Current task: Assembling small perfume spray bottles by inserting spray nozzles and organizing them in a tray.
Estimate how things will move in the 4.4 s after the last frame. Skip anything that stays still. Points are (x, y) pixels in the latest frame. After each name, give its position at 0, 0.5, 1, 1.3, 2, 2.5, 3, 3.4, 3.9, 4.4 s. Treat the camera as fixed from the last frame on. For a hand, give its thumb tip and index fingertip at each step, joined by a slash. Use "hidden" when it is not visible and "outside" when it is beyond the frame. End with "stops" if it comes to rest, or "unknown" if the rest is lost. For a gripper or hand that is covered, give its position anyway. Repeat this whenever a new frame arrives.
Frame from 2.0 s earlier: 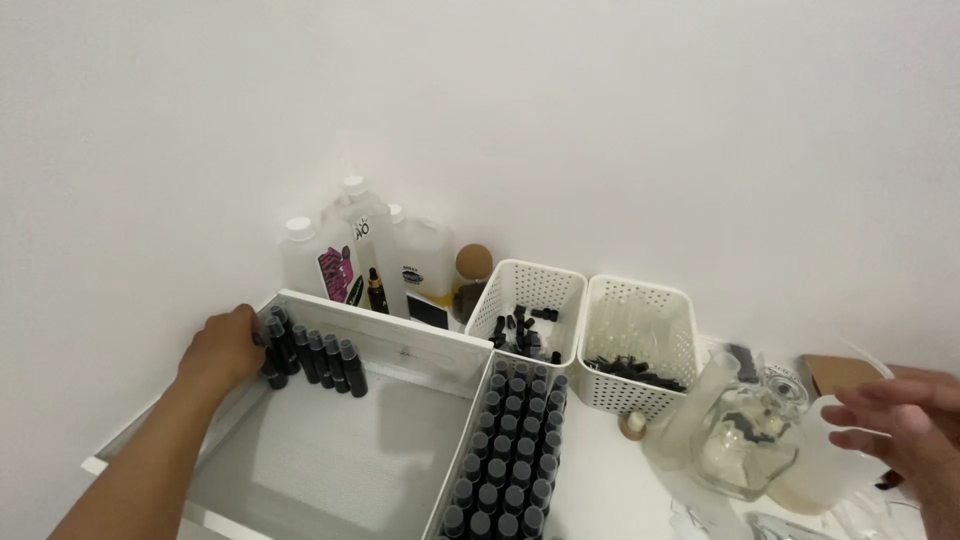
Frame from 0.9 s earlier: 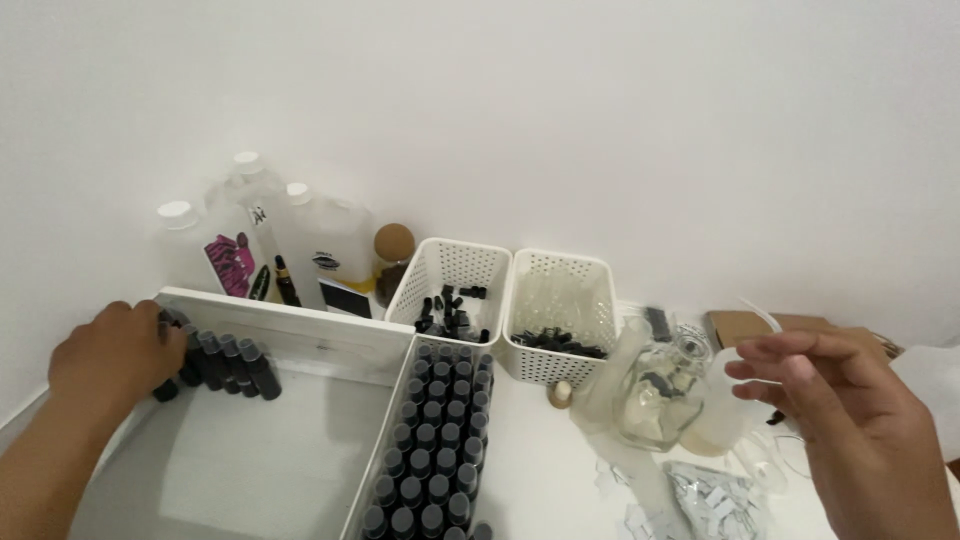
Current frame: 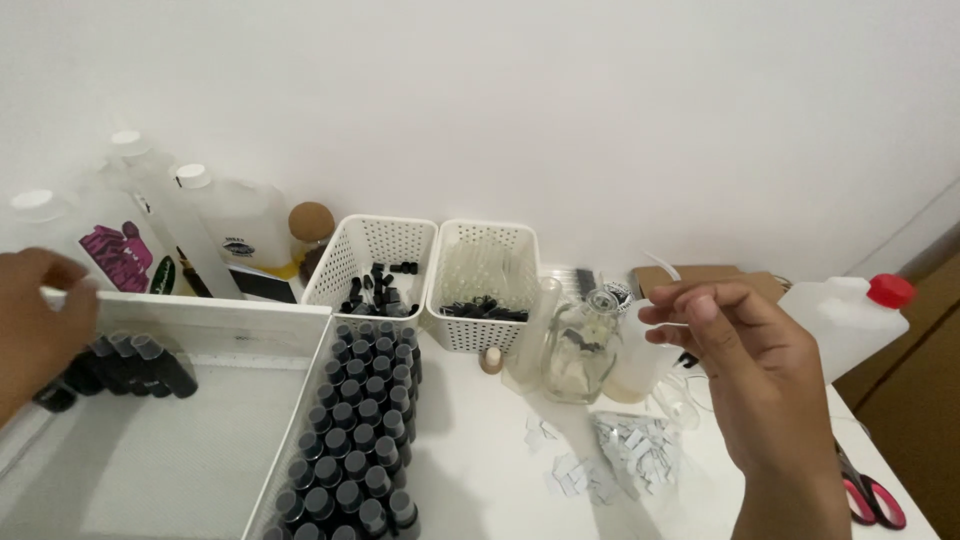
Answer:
small clear logo sticker: hidden hidden hidden hidden (572, 357) (554, 310) (565, 294) (565, 295) (566, 299) (572, 302)
left hand: (89, 277)/(79, 278) (548, 514)/(537, 500) (557, 471)/(564, 456) (552, 471)/(563, 454) (568, 360)/(576, 351) (554, 313)/(544, 299) (560, 310)/(568, 289) (542, 327)/(565, 291) (541, 325)/(566, 297) (550, 330)/(572, 296)
right hand: (698, 302)/(676, 311) (715, 310)/(695, 320) (732, 306)/(711, 316) (726, 306)/(706, 313) (625, 316)/(608, 317) (591, 309)/(588, 316) (586, 301)/(567, 293) (571, 306)/(570, 302) (568, 311)/(566, 310) (582, 315)/(573, 311)

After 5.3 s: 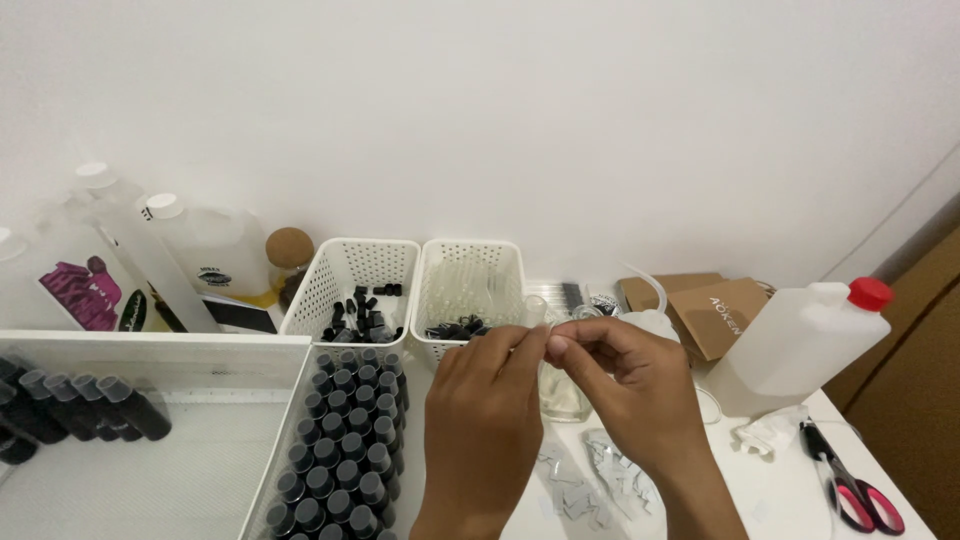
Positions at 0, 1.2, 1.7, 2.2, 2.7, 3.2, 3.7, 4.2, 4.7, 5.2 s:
small clear logo sticker: (547, 333) (550, 341) (492, 334) (482, 330) (510, 342) (524, 363) (534, 365) (515, 333) (551, 340) (587, 330)
white sticker backing paper: hidden hidden (561, 379) (537, 446) hidden hidden hidden hidden hidden hidden
left hand: (531, 351)/(545, 327) (538, 354)/(546, 347) (474, 344)/(480, 347) (469, 339)/(477, 344) (497, 343)/(512, 351) (530, 366)/(544, 373) (545, 368)/(532, 351) (505, 333)/(508, 332) (499, 338)/(496, 310) outside/(381, 509)
right hand: (554, 346)/(551, 342) (555, 349)/(556, 357) (579, 387)/(569, 396) (544, 441)/(549, 458) (568, 340)/(551, 333) (538, 375)/(534, 365) (536, 372)/(539, 368) (556, 342)/(545, 325) (566, 336)/(563, 341) (615, 332)/(617, 319)

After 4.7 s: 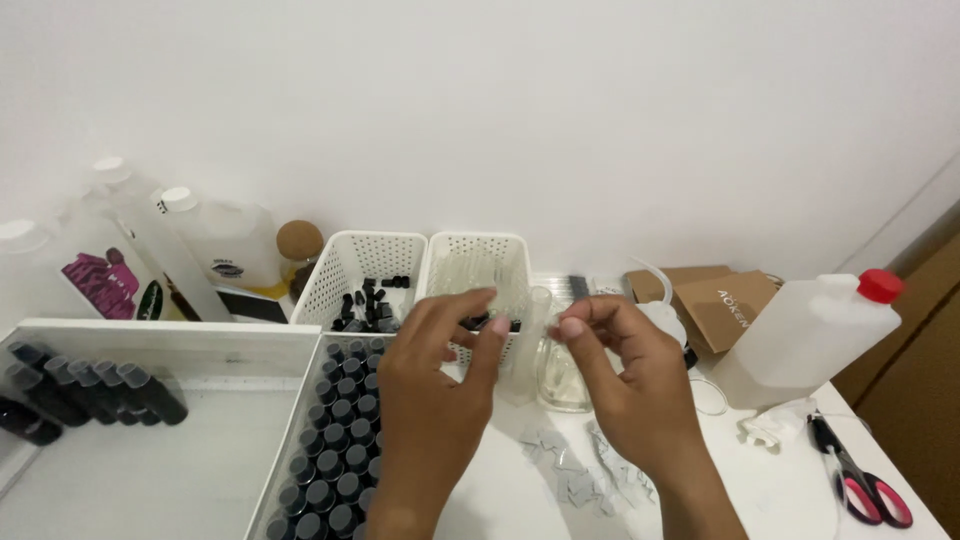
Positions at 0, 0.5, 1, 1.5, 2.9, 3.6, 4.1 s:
black spray bottle with clear cap: hidden outside (478, 402) (474, 273) (461, 260) stops
small clear logo sticker: (554, 328) (589, 318) (514, 384) hidden (458, 294) (447, 301) (447, 298)
left hand: (502, 325)/(499, 298) outside/(388, 493) (447, 386)/(441, 371) (474, 307)/(489, 275) (437, 291)/(470, 266) (419, 289)/(471, 295) (448, 313)/(460, 249)
right hand: (568, 324)/(565, 329) (616, 319)/(619, 307) (514, 431)/(553, 355) (512, 316)/(564, 267) (476, 283)/(471, 305) (458, 292)/(461, 322) (460, 291)/(459, 310)

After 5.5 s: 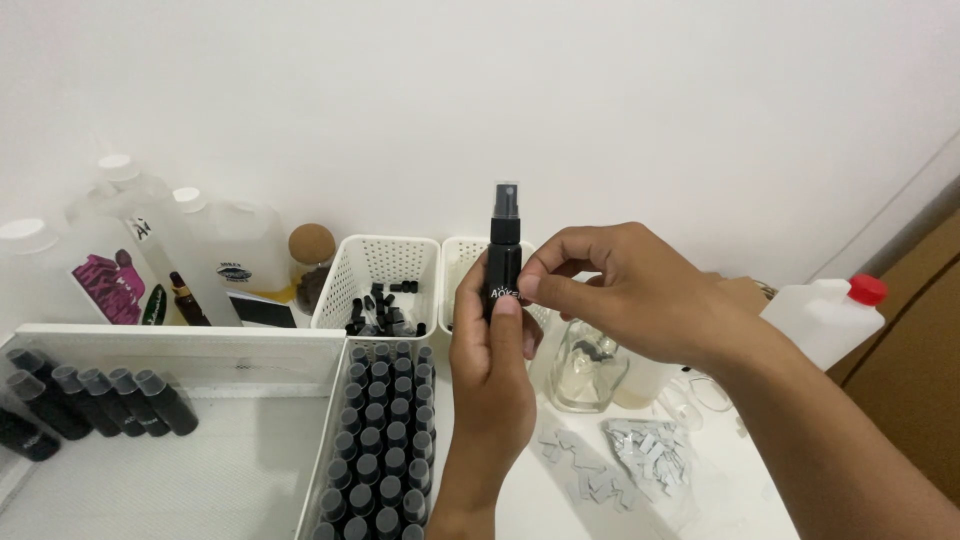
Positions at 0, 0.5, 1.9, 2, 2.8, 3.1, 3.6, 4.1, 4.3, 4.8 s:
black spray bottle with clear cap: (504, 258) (495, 256) (571, 281) (578, 283) (509, 407) (125, 421) (29, 464) (39, 442) (72, 456) (72, 456)
small clear logo sticker: (506, 293) (500, 294) (564, 310) (574, 315) hidden hidden hidden hidden hidden hidden
left hand: (503, 299)/(505, 252) (498, 300)/(497, 249) (536, 317)/(563, 281) (552, 322)/(573, 297) (538, 441)/(506, 378) (171, 442)/(141, 420) (36, 477)/(10, 441) outside/(13, 400) (58, 374)/(62, 356) (570, 521)/(558, 503)
right hand: (524, 282)/(523, 308) (537, 257)/(530, 273) (571, 324)/(580, 308) (588, 323)/(593, 311) (682, 339)/(657, 327) (751, 328)/(720, 310) (725, 340)/(701, 326) (715, 334)/(692, 321) (718, 338)/(703, 325) (714, 339)/(693, 341)

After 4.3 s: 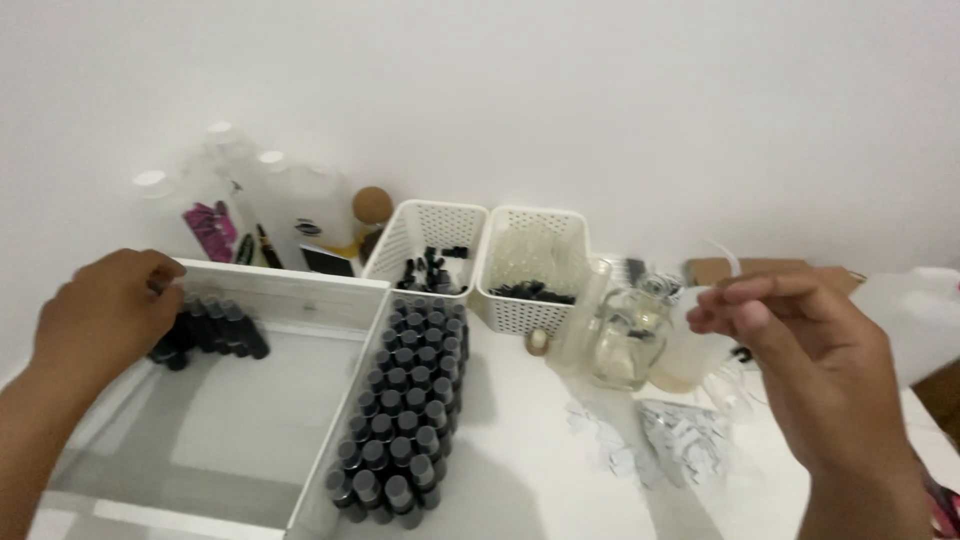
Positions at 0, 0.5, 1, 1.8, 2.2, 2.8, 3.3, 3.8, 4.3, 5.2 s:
small clear logo sticker: hidden hidden hidden (606, 329) (622, 305) (624, 276) (607, 277) (592, 284) (600, 292) (595, 292)
left hand: (173, 291)/(177, 280) (585, 484)/(576, 465) (575, 435)/(589, 447) (596, 329)/(605, 326) (597, 302)/(620, 306) (610, 299)/(622, 279) (586, 293)/(607, 277) (590, 296)/(583, 285) stops
right hand: (745, 309)/(731, 295) (736, 309)/(716, 311) (754, 313)/(736, 312) (690, 310)/(675, 304) (645, 301)/(635, 300) (635, 286)/(672, 273) (616, 293)/(658, 272) (596, 293)/(601, 282) (601, 301)/(614, 282) (604, 306)/(599, 297)

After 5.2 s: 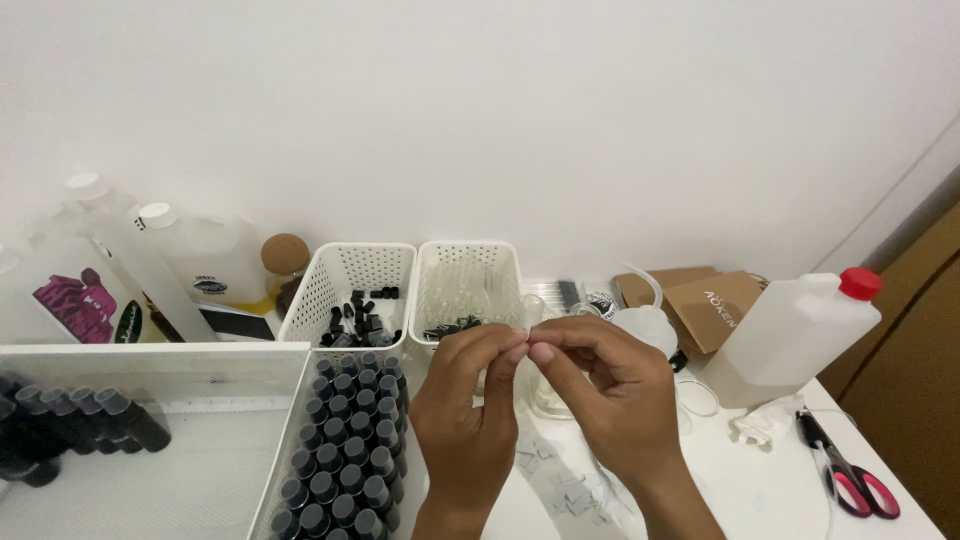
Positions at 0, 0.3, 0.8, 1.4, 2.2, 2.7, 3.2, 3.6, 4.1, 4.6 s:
small clear logo sticker: (528, 339) (535, 337) (538, 332) (550, 337) (556, 335) (555, 338) (554, 337) (552, 354) (478, 334) (491, 335)
white sticker backing paper: hidden hidden (536, 326) (550, 334) (556, 332) (555, 335) (554, 336) (554, 356) (530, 398) (554, 429)
left hand: (518, 349)/(520, 337) (521, 351)/(536, 342) (522, 354)/(539, 344) (540, 365)/(554, 349) (546, 370)/(560, 352) (545, 370)/(560, 351) (546, 372)/(560, 354) (551, 368)/(548, 354) (455, 335)/(461, 341) (469, 330)/(475, 339)
right hand: (539, 351)/(533, 341) (542, 349)/(539, 343) (547, 349)/(540, 351) (559, 352)/(549, 360) (567, 353)/(556, 357) (565, 355)/(560, 358) (563, 355)/(559, 361) (555, 360)/(550, 368) (558, 401)/(549, 413) (559, 420)/(560, 443)

